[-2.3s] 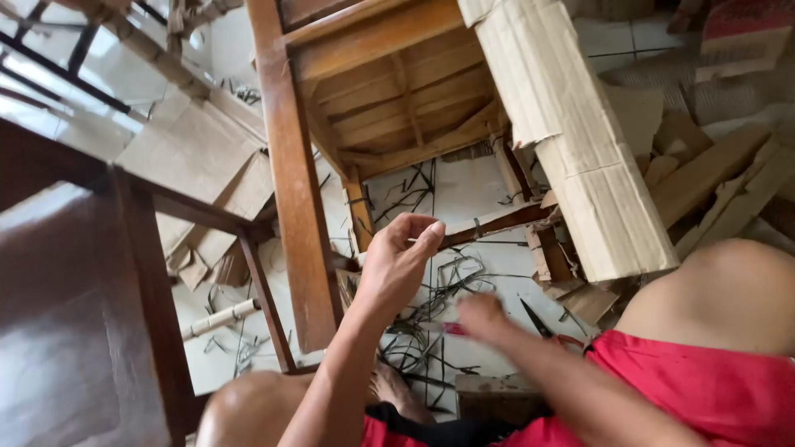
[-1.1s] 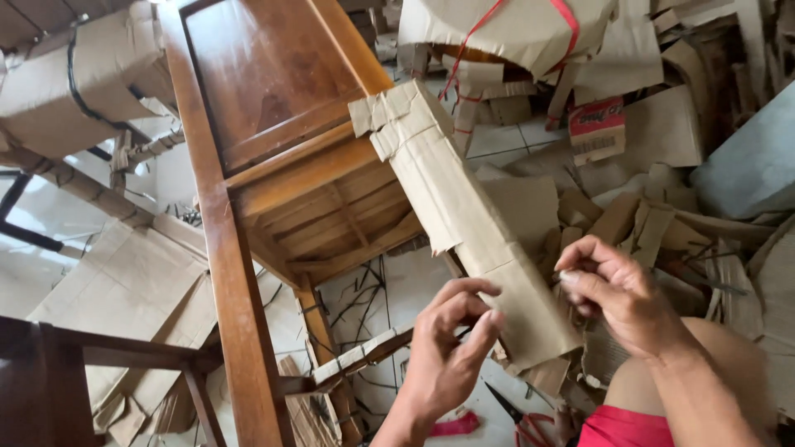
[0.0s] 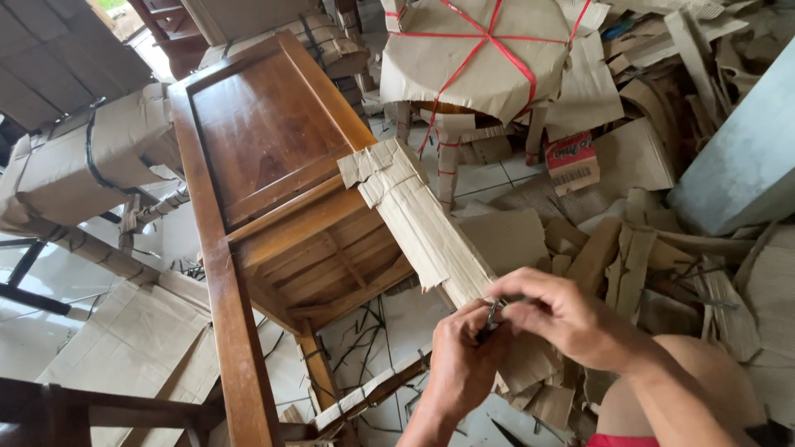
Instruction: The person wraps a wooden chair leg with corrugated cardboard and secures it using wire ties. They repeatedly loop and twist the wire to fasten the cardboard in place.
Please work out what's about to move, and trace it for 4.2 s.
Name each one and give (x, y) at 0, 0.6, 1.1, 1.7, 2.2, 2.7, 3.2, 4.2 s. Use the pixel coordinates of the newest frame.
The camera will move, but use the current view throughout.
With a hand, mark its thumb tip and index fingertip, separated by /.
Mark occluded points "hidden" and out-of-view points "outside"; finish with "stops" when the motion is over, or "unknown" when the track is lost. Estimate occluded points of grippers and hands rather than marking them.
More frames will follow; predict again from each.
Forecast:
dark gray tie strip: (493, 312) (520, 309) (504, 311) (503, 316) (508, 300) (494, 301) (487, 300) (490, 322)
left hand: (513, 322)/(501, 346) (498, 311)/(504, 314) (488, 296)/(480, 327) (487, 302)/(476, 330) (539, 378)/(490, 306) (477, 298)/(488, 296) (468, 285)/(479, 307) (495, 336)/(478, 317)
right hand: (506, 311)/(481, 300) (524, 311)/(523, 312) (507, 319)/(496, 305) (518, 317)/(503, 315) (496, 304)/(501, 300) (500, 302)/(499, 301) (506, 303)/(498, 300) (488, 307)/(492, 324)

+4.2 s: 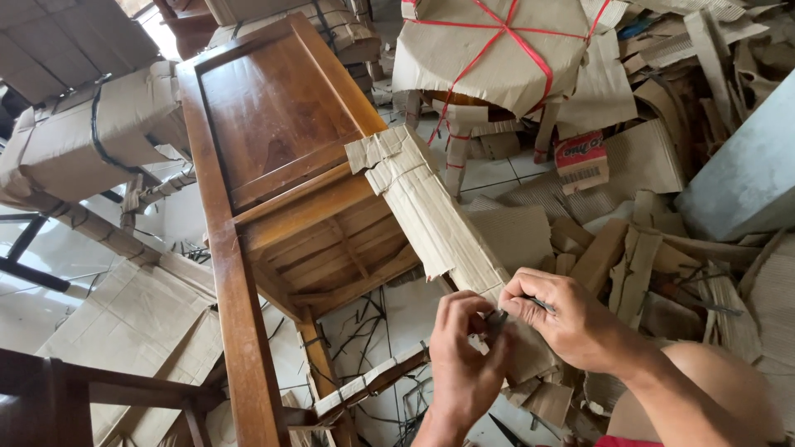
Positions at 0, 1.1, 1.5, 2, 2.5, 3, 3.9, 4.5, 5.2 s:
left hand: (507, 330)/(491, 311) (471, 331)/(486, 327) (485, 336)/(491, 349) (477, 320)/(493, 340) (476, 323)/(486, 347) (513, 335)/(508, 325) (507, 322)/(509, 328) (495, 320)/(479, 298) (502, 334)/(473, 310)
right hand: (503, 301)/(505, 318) (470, 352)/(471, 391) (565, 258)/(561, 292) (545, 272)/(545, 308) (565, 258)/(568, 302) (554, 298)/(557, 333) (522, 316)/(523, 324) (508, 324)/(507, 316) (508, 321)/(503, 311)

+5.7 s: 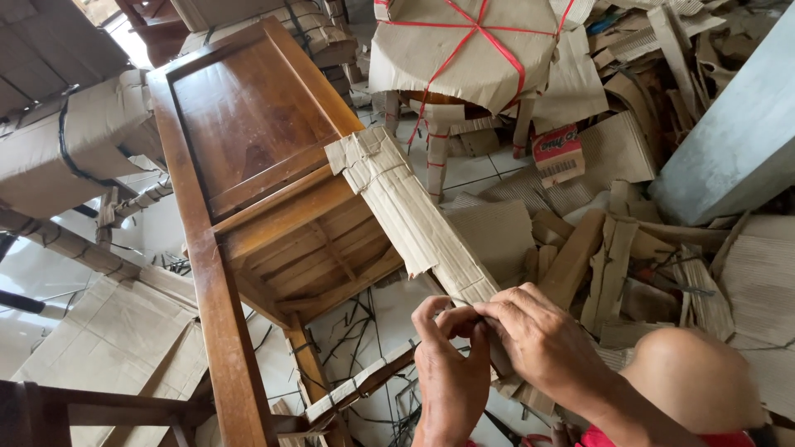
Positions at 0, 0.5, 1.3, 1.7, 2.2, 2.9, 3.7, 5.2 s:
dark gray tie strip: (475, 309) (477, 316) (481, 317) (477, 313) (483, 316) (479, 316) (491, 311) (483, 318)
left hand: (478, 331)/(450, 306) (472, 324)/(467, 318) (480, 323)/(478, 323) (478, 322)/(482, 321) (478, 320)/(480, 323) (477, 324)/(477, 324) (464, 338)/(469, 332) (463, 315)/(462, 331)
right hand: (487, 321)/(477, 306) (484, 310)/(489, 316) (484, 305)/(488, 316) (484, 305)/(488, 317) (483, 305)/(487, 317) (483, 308)/(491, 317) (508, 285)/(515, 306) (494, 289)/(498, 314)

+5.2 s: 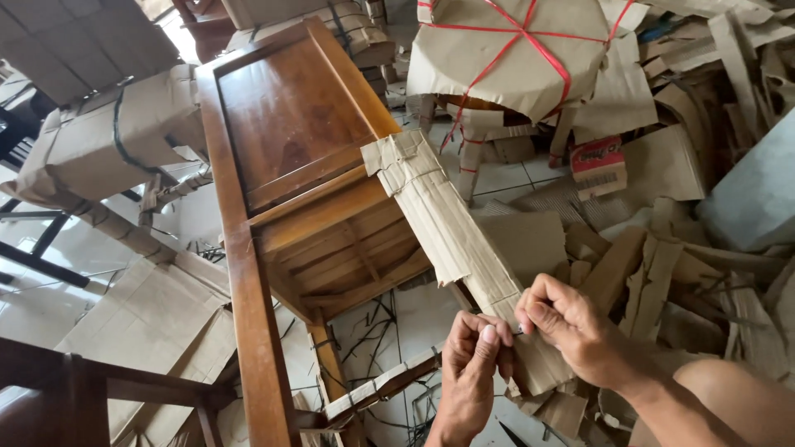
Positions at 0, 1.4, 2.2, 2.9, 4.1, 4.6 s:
left hand: (494, 327)/(492, 343) (505, 326)/(507, 343) (507, 328)/(500, 344) (500, 326)/(506, 341) (493, 329)/(498, 342) (509, 396)/(513, 410)
right hand: (529, 304)/(532, 330) (524, 315)/(535, 340) (532, 308)/(528, 336) (526, 303)/(536, 332) (528, 302)/(540, 331) (553, 300)/(558, 322)

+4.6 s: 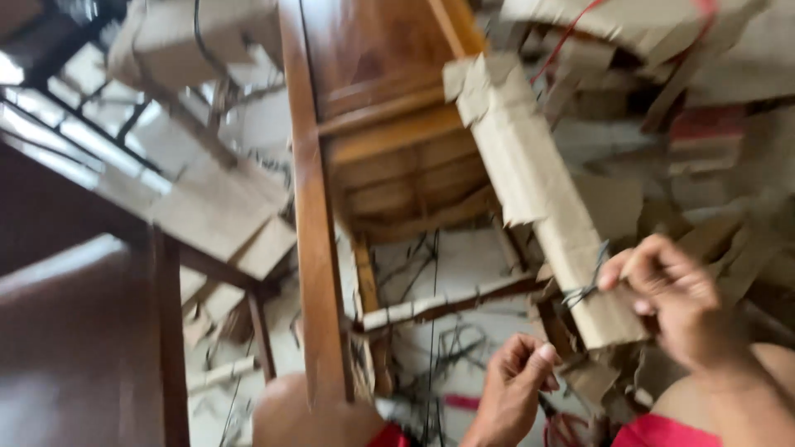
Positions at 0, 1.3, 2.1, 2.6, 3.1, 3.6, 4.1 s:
dark gray tie strip: hidden (411, 414) (461, 350) (464, 362) (485, 351) (513, 341) (546, 339)
left hand: (551, 349)/(551, 363) (428, 445)/(420, 446) (463, 337)/(472, 347) (471, 341)/(474, 361) (475, 343)/(473, 368) (510, 336)/(518, 377) (521, 308)/(524, 335)
right hand: (632, 264)/(631, 288) (654, 264)/(653, 275) (721, 306)/(693, 317) (551, 391)/(537, 401) (494, 370)/(502, 382) (515, 359)/(510, 394) (571, 382)/(552, 400)

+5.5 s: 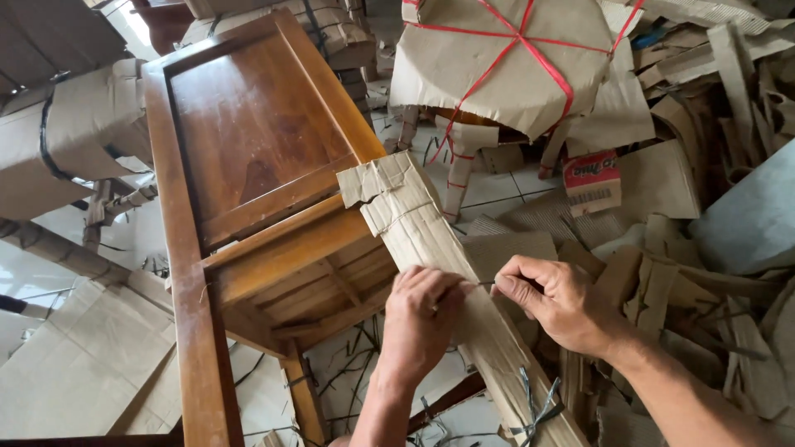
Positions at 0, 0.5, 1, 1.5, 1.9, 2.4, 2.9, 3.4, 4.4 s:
dark gray tie strip: (482, 284) (455, 285) (453, 284) (454, 283) (459, 281) (476, 254) (477, 254) (468, 267) (467, 273)
left hand: (463, 287)/(465, 283) (427, 308)/(433, 311) (460, 290)/(460, 279) (463, 290)/(468, 287) (425, 298)/(429, 291) (458, 264)/(465, 259) (467, 273)/(472, 268) (475, 282)/(464, 300) (461, 265)/(454, 293)
right hand: (500, 284)/(504, 304) (494, 291)/(471, 288) (474, 295)/(453, 286) (473, 292)/(452, 289) (507, 278)/(504, 294) (497, 262)/(508, 279) (489, 252)/(502, 278) (470, 256)/(480, 272) (493, 264)/(499, 272)

